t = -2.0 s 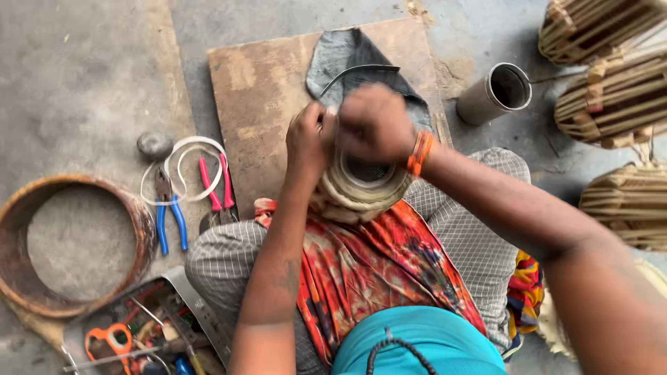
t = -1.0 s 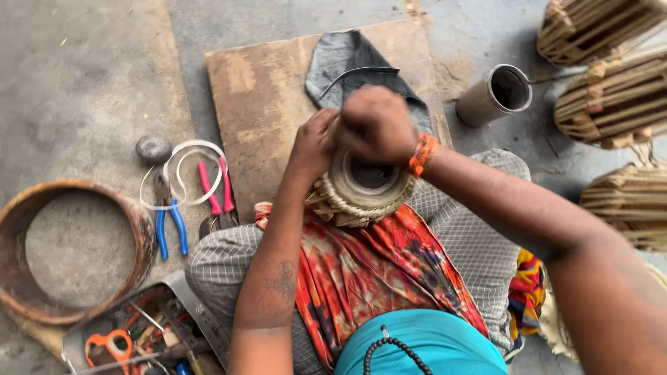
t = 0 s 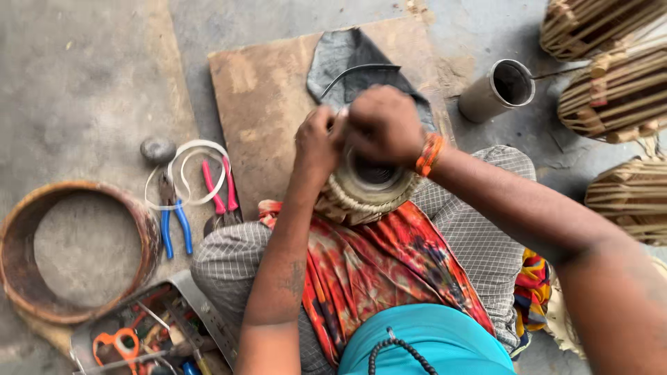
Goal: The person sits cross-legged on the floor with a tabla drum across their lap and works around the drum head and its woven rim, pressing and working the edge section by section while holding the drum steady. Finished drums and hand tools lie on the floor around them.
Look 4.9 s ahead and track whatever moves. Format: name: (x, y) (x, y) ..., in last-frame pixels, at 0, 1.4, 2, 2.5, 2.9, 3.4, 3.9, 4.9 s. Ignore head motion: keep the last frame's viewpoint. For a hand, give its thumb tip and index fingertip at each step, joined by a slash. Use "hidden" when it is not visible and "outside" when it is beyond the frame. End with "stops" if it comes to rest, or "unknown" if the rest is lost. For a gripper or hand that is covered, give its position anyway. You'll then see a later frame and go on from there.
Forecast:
small tabla drum with woven rim: (367, 185) (362, 185) (361, 181) (371, 156) (372, 158) (365, 179) (371, 157) (361, 165)
left hand: (344, 108)/(331, 116) (344, 121)/(342, 117) (334, 114)/(324, 123) (339, 119)/(345, 108) (341, 120)/(349, 114) (343, 114)/(348, 106) (342, 117)/(345, 117) (333, 125)/(316, 117)
right hand: (351, 161)/(357, 150) (337, 181)/(339, 166) (339, 134)/(358, 128) (340, 193)/(348, 181) (340, 190)/(354, 178) (345, 152)/(353, 141) (342, 197)/(357, 178) (348, 184)/(352, 170)

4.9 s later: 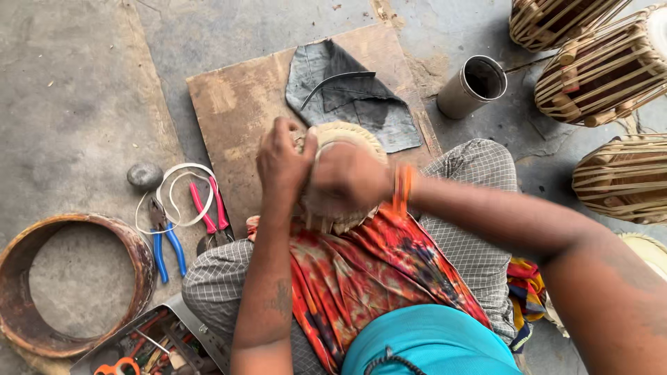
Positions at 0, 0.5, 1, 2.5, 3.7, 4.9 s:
left hand: (309, 136)/(293, 130) (304, 124)/(300, 107) (335, 132)/(331, 124) (370, 121)/(357, 124) (354, 95)/(345, 102) (396, 133)/(386, 130)
right hand: (327, 192)/(329, 179) (308, 172)/(303, 153) (344, 127)/(337, 104) (364, 123)/(347, 116) (383, 193)/(374, 132) (382, 194)/(375, 134)

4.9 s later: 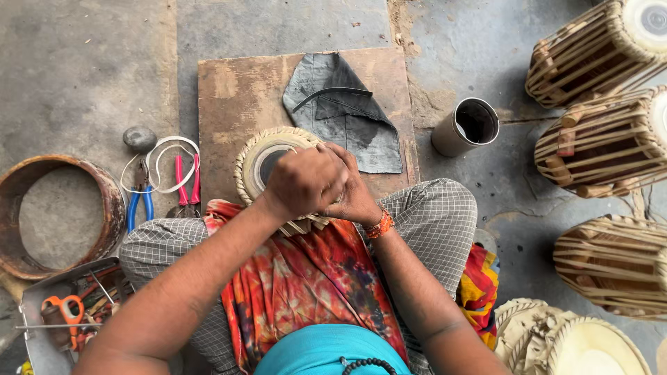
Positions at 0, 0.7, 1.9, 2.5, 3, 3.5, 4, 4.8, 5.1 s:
small tabla drum with woven rim: (276, 175) (275, 175) (289, 192) (289, 191) (290, 194) (295, 190) stops
left hand: (328, 154)/(318, 149) (323, 146)/(315, 150) (324, 131)/(312, 138) (327, 139)/(315, 133) (328, 129)/(323, 132) (319, 128)/(311, 128) (325, 147)/(315, 145) (327, 127)/(311, 128) (320, 127)/(307, 128)

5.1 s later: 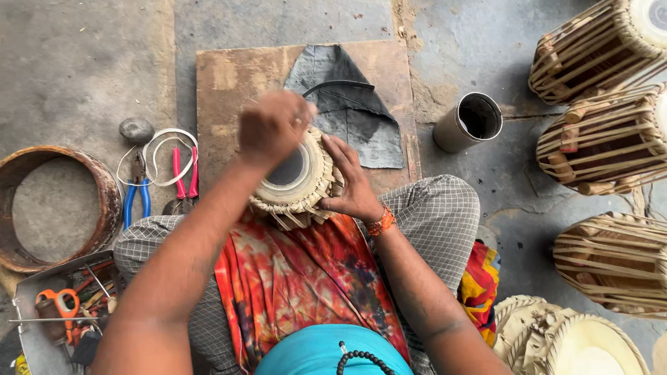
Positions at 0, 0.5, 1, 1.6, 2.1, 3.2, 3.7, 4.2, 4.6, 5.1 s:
small tabla drum with woven rim: (292, 179) (278, 167) (294, 179) (291, 174) (298, 178) (302, 179) (283, 164) (293, 175) (295, 178) (283, 165)
left hand: (321, 119)/(308, 120) (329, 142)/(319, 127) (333, 113)/(313, 118) (328, 109)/(318, 113) (318, 125)/(310, 123) (308, 124)/(305, 122) (316, 137)/(310, 134) (310, 118)/(299, 123) (311, 122)/(299, 121) (315, 139)/(304, 135)

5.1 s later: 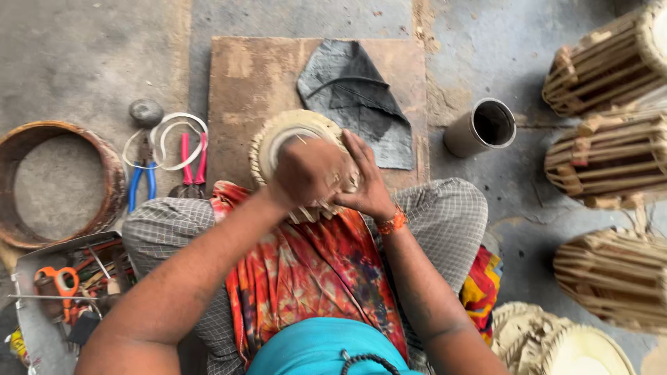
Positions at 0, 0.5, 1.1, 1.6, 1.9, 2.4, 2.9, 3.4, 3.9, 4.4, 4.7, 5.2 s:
small tabla drum with woven rim: (294, 158) (303, 168) (297, 165) (303, 168) (303, 174) (308, 175) (297, 166) (313, 175) (296, 161) (309, 168) (307, 176) (311, 163)
left hand: (327, 134)/(318, 130) (320, 104)/(309, 109) (339, 139)/(329, 140) (322, 111)/(312, 113) (334, 114)/(321, 123) (343, 144)/(330, 125) (343, 149)/(344, 136) (348, 113)/(329, 104) (337, 114)/(342, 111) (343, 115)/(337, 105) (347, 121)/(345, 126) (340, 115)/(348, 109)

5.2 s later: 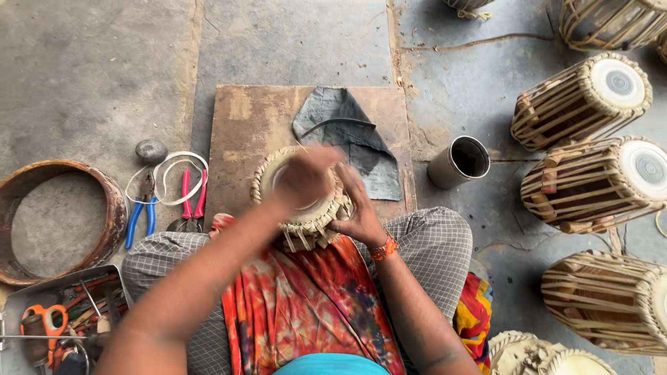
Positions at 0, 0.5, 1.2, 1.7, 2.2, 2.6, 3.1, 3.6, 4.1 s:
small tabla drum with woven rim: (302, 200) (297, 201) (283, 199) (284, 200) (293, 202) (291, 203) (304, 190) (294, 205) (302, 195)
dark polishing stone: hidden hidden (307, 181) (277, 181) (287, 166) hidden hidden hidden hidden
left hand: (328, 157)/(335, 151) (339, 158)/(342, 160) (276, 132)/(278, 99) (275, 135)/(296, 146) (277, 141)/(290, 145) (274, 140)/(288, 143) (279, 146)/(286, 147) stops
right hand: (322, 223)/(334, 167) (324, 228)/(339, 168) (295, 179)/(309, 173) (260, 164)/(281, 171) (273, 167)/(292, 168) (269, 179)/(276, 173) (262, 200)/(271, 196) (266, 192)/(267, 183) (245, 196)/(264, 192)

